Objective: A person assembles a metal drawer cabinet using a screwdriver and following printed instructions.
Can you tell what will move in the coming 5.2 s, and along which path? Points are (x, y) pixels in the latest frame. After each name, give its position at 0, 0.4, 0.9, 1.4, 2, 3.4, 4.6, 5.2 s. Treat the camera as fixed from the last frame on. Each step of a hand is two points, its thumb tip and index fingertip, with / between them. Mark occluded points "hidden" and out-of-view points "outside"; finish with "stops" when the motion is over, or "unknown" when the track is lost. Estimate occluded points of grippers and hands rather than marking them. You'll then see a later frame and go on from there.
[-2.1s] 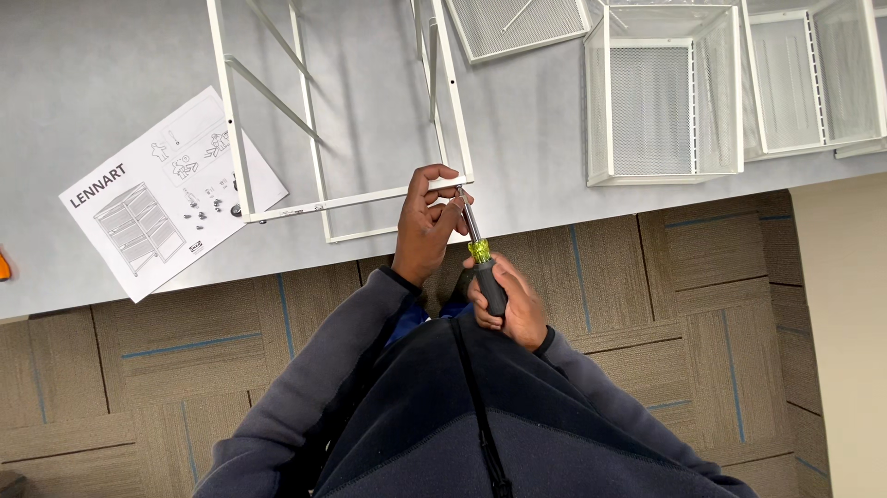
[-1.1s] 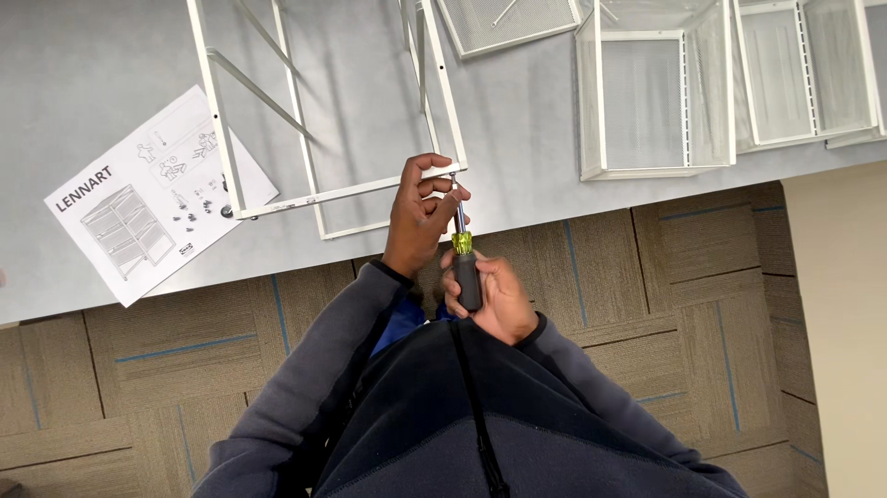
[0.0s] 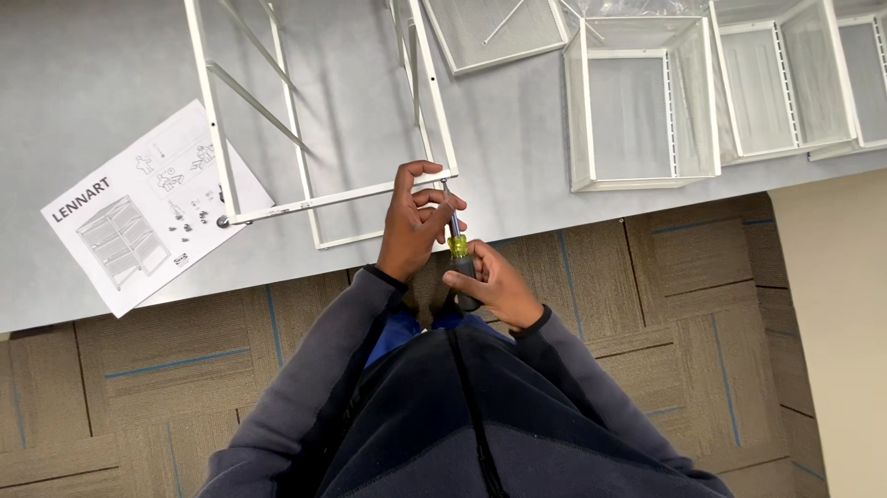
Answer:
left hand: (451, 200)/(436, 168) (448, 195)/(435, 169) (450, 194)/(436, 169) (451, 197)/(433, 166) (451, 198)/(433, 168) (452, 193)/(434, 164) (448, 182)/(433, 164) (448, 178)/(435, 162)
right hand: (450, 273)/(451, 259) (460, 280)/(439, 258) (467, 275)/(439, 270) (457, 278)/(433, 270) (454, 276)/(441, 277) (456, 282)/(454, 268) (479, 262)/(446, 254) (450, 268)/(452, 253)

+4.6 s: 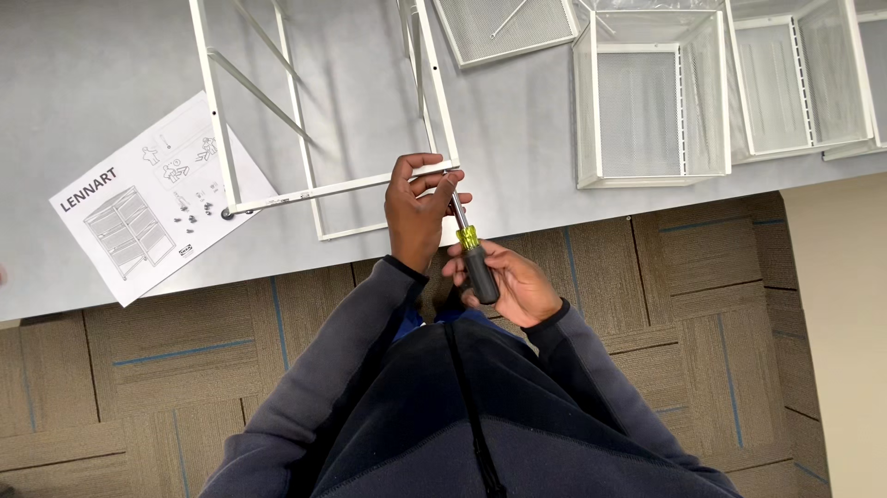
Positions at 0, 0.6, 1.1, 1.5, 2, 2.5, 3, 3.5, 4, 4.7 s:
black and yellow-green screwdriver: (470, 243) (458, 243) (459, 244) (460, 242) (460, 242) (456, 240) (455, 239) (441, 252) (403, 248) (371, 253)
left hand: (453, 177)/(438, 159) (452, 173)/(440, 157) (452, 174)/(439, 159) (452, 172)/(439, 159) (449, 166)/(439, 156) (448, 165)/(435, 156) (444, 166)/(436, 156) (398, 200)/(404, 187) (273, 250)/(276, 243) (230, 224)/(232, 214)
right hand: (482, 259)/(450, 250) (453, 264)/(456, 249) (469, 258)/(446, 247) (470, 257)/(451, 251) (460, 264)/(461, 245) (465, 255)/(440, 252) (458, 257)/(454, 244) (439, 270)/(431, 260) (400, 267)/(398, 263) (366, 270)/(367, 264)

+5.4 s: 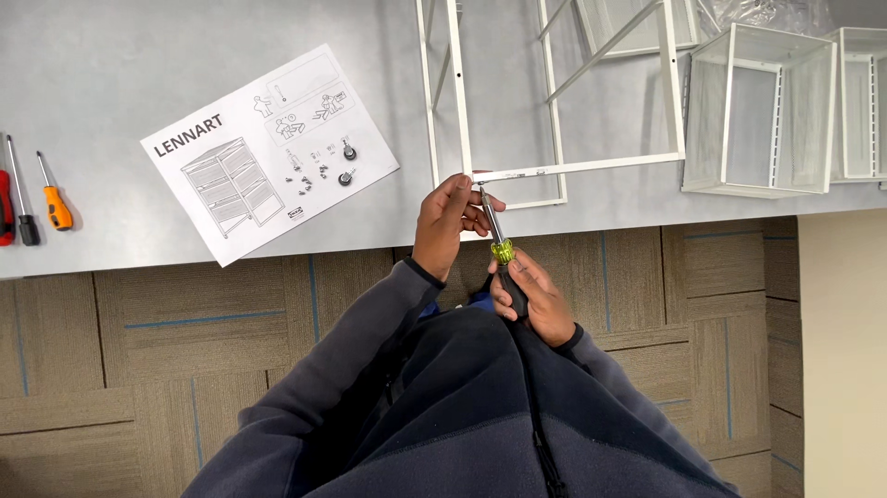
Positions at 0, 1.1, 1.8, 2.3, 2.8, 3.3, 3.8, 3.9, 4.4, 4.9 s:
black and yellow-green screwdriver: (503, 253) (496, 252) (494, 251) (494, 251) (491, 252) (492, 252) (496, 250) (496, 248) (489, 244) (492, 239)
left hand: (463, 179)/(487, 182) (467, 165)/(490, 161) (465, 165)/(488, 164) (464, 165)/(488, 164) (464, 167)/(488, 166) (465, 166)/(488, 166) (469, 164)/(491, 164) stops
right hand: (513, 260)/(489, 266) (506, 255)/(479, 265) (505, 257)/(478, 267) (505, 257)/(478, 269) (504, 257)/(476, 270) (505, 259)/(478, 269) (513, 254)/(491, 268) (513, 254)/(491, 267) (502, 246)/(473, 253) (490, 247)/(476, 251)

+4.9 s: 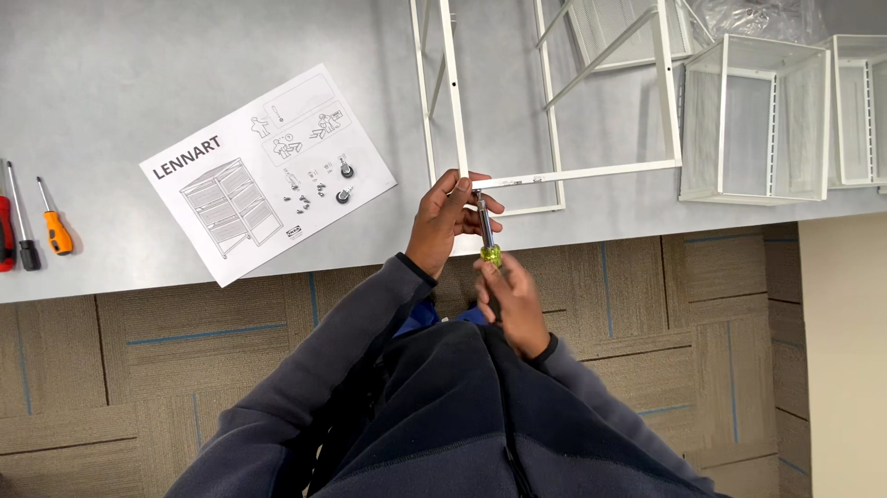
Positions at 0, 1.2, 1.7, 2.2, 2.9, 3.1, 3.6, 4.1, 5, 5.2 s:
white metal cabinet frame: (549, 80) (554, 76) (555, 77) (557, 76) (562, 81) (566, 76) (563, 74) (562, 76) (578, 57) (578, 57)
small metal screw: (478, 192) (473, 186) (474, 184) (478, 188) (483, 189) (485, 187) (486, 185) (485, 184) (484, 179) (473, 173)
left hand: (465, 178)/(488, 177) (462, 172)/(481, 169) (460, 173)/(478, 170) (465, 176)/(484, 174) (473, 179)/(488, 178) (472, 178)/(488, 178) (475, 176)/(489, 177) (472, 176)/(483, 180) (503, 292)/(472, 286) (486, 285)/(475, 282)
right hand: (489, 264)/(475, 268) (499, 261)/(479, 266) (482, 269)/(461, 255) (521, 263)/(484, 235) (485, 259)/(496, 214) (526, 254)/(480, 251) (492, 252)/(486, 259) (481, 255)/(482, 258) (486, 245)/(486, 251) (490, 238)/(484, 245)

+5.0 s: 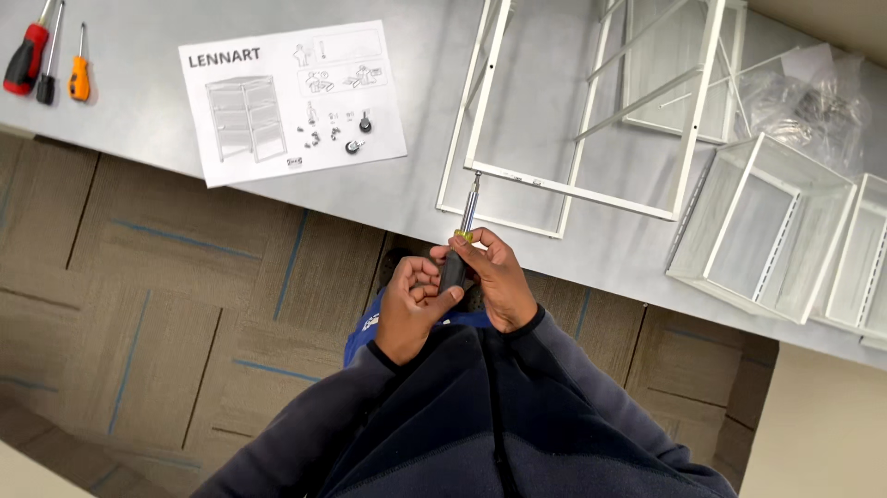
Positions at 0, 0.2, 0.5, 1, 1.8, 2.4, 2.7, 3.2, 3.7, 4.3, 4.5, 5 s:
black and yellow-green screwdriver: (462, 239) (456, 234) (435, 228) (438, 231) (443, 233) (450, 236) (448, 235) (452, 234) (452, 236) (448, 243) (443, 246) (379, 261)
white metal cabinet frame: (589, 90) (589, 90) (589, 90) (589, 90) (589, 90) (608, 75) (609, 70) (605, 66) (604, 66) (600, 72) (578, 82) (578, 82)
small metal screw: (478, 174) (469, 164) (463, 160) (467, 161) (466, 165) (467, 166) (465, 165) (465, 161) (464, 164) (465, 174) hidden hidden
left hand: (457, 288)/(433, 273) (442, 274)/(435, 270) (404, 260)/(415, 258) (406, 258)/(424, 252) (419, 255)/(432, 249) (435, 248)/(441, 248) (438, 247)/(442, 245) (455, 247)/(446, 236) (437, 234)/(449, 231) (433, 239)/(452, 234) (427, 241)/(444, 242) (373, 257)/(381, 259)
right hand: (454, 234)/(454, 241) (461, 229)/(454, 235) (439, 219)/(421, 222) (439, 223)/(426, 216) (461, 178)/(443, 177) (471, 169)/(451, 164) (471, 167)/(452, 162) (470, 167)/(451, 162) (468, 168)/(449, 163) (472, 172)/(455, 171) (470, 179)/(456, 180) (389, 177)/(386, 182)

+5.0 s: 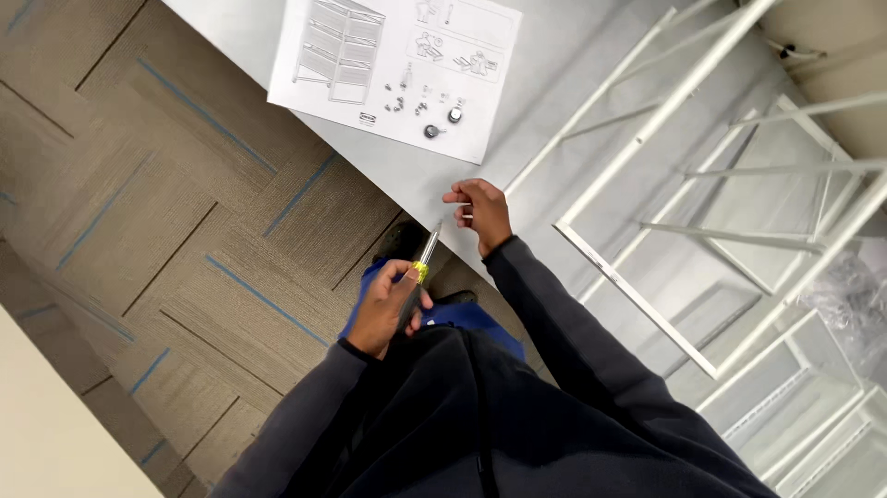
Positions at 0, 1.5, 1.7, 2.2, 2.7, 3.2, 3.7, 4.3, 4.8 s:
black and yellow-green screwdriver: (419, 274) (482, 277) (509, 289) (607, 228) (577, 228) (593, 240) (714, 274) (820, 420) (689, 399)
white metal cabinet frame: (700, 187) (700, 187) (700, 187) (700, 187) (678, 199) (680, 204) (691, 206) (705, 219) (682, 225)
left hand: (416, 269)/(420, 271) (468, 287)/(474, 271) (482, 276)/(490, 282) (478, 218)/(477, 220) (503, 202)/(490, 196) (500, 184)/(492, 198) (489, 158)/(495, 182) (517, 156)/(510, 164) (645, 321)/(597, 321)
right hand: (462, 186)/(455, 188) (494, 264)/(476, 266) (530, 279)/(509, 279) (595, 219)/(605, 211) (544, 210)/(559, 196) (569, 222)/(578, 218) (688, 248)/(692, 253) (863, 386)/outside (739, 386)/(742, 358)

